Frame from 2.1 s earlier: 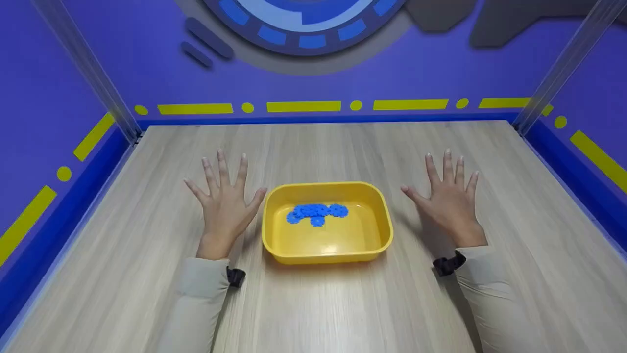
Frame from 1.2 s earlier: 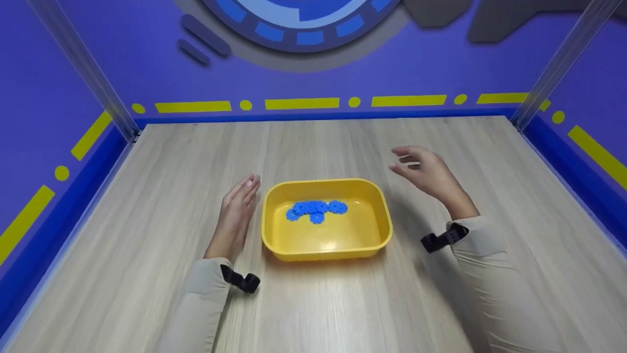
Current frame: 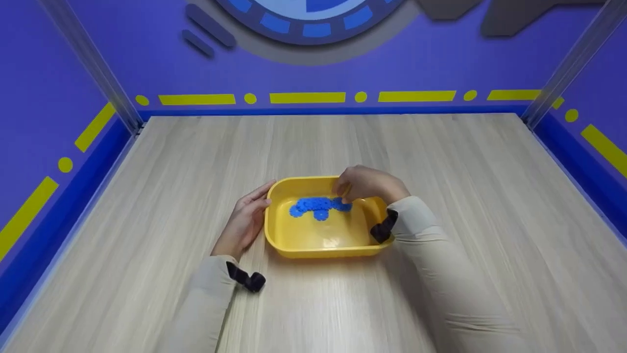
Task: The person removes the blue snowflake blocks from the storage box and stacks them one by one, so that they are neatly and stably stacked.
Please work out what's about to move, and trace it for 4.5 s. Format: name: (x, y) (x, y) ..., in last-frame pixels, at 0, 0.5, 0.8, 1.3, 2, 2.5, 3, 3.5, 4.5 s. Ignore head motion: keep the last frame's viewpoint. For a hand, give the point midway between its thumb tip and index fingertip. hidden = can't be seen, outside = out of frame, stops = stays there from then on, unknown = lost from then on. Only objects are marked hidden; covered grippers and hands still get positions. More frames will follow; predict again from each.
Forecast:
blue snowflake block: (339, 203) (336, 206) (336, 209) (337, 214) (342, 211) (347, 201) (361, 193) (379, 186) (413, 193)
right hand: (343, 203) (341, 209) (340, 214) (340, 217) (345, 209) (350, 201) (366, 192) (384, 186) (419, 193)

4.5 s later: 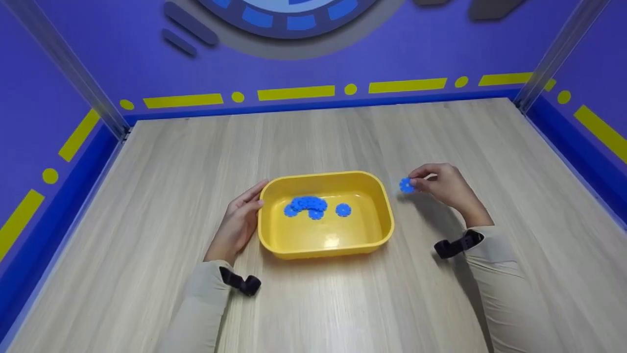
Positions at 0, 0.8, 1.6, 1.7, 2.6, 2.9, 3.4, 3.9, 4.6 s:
blue snowflake block: (407, 185) (417, 189) stops
right hand: (413, 185) (425, 188) (426, 191) (426, 191) (415, 174) (403, 169) (373, 176) (350, 193) (343, 212)

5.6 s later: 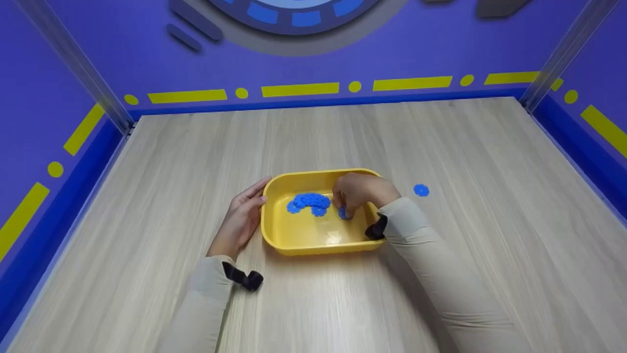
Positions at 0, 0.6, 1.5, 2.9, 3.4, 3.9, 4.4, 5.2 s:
blue snowflake block: (344, 212) (344, 208) (355, 181) (407, 179) (418, 185) (421, 187) stops
right hand: (348, 216) (349, 206) (361, 180) (415, 179) (425, 184) (429, 187) stops

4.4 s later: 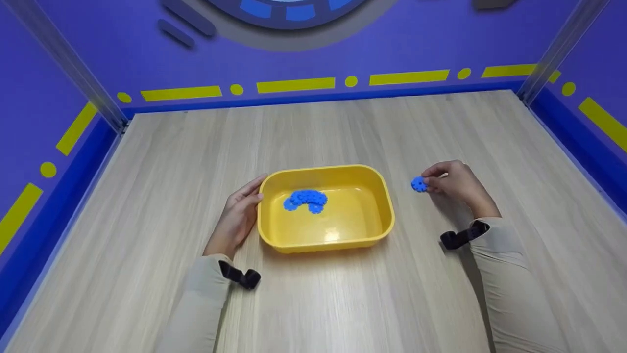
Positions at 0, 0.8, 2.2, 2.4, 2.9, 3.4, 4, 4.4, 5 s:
right hand: (428, 184) (427, 184) (397, 163) (386, 163) (357, 169) (333, 183) (326, 197) (325, 203) (329, 209)

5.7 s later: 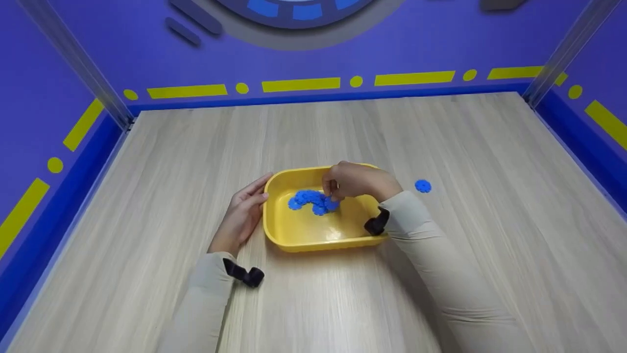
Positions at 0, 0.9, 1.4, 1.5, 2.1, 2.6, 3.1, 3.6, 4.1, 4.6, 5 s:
blue snowflake block: (331, 203) (348, 185) (362, 180) (366, 179) (388, 175) (401, 181) (410, 186) (419, 183) stops
right hand: (336, 203) (352, 186) (366, 180) (371, 179) (393, 175) (407, 180) (415, 186) (426, 182) stops

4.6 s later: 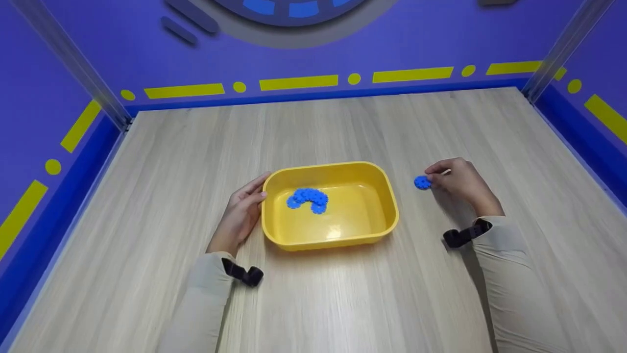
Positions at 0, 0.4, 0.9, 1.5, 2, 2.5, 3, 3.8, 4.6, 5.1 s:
blue snowflake block: (320, 199) (320, 199) (320, 199) (320, 199) (320, 199) (320, 199) (320, 199) (321, 202) (330, 208) (335, 204)
right hand: (430, 180) (430, 180) (426, 174) (404, 163) (372, 167) (347, 180) (329, 194) (328, 207) (333, 207) (338, 202)

